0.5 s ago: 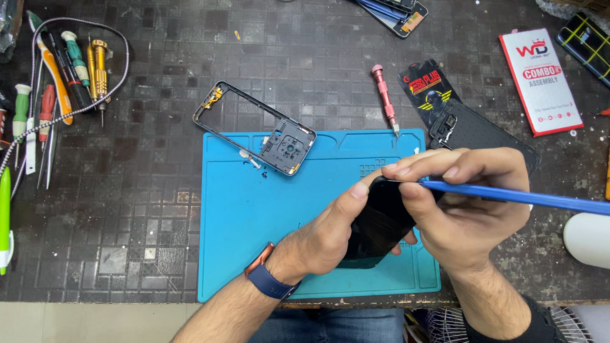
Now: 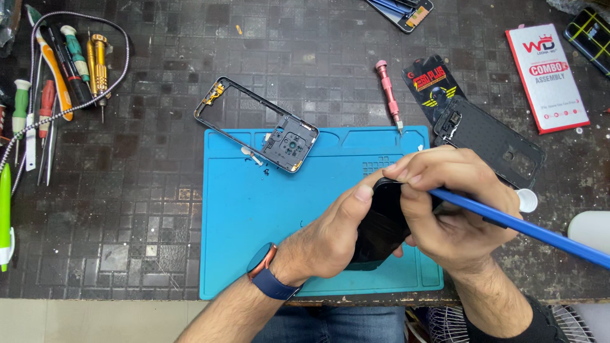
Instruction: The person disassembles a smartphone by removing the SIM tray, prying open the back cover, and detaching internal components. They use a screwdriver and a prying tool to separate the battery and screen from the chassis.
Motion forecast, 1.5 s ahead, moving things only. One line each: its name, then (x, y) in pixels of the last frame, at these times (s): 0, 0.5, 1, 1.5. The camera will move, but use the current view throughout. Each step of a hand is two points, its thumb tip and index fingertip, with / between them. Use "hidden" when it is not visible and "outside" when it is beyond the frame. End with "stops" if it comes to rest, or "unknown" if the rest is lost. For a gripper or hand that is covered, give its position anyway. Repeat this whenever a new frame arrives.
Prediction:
black smartphone: (381, 226) (388, 224) (394, 241) (387, 249)
long blue prying tool: (524, 228) (526, 169) (535, 184) (532, 198)
left hand: (363, 181)/(414, 170) (363, 186)/(421, 191) (373, 219)/(417, 233) (360, 246)/(398, 236)
right hand: (404, 177)/(418, 175) (416, 189)/(425, 184) (429, 226)/(427, 219) (420, 266)/(413, 258)

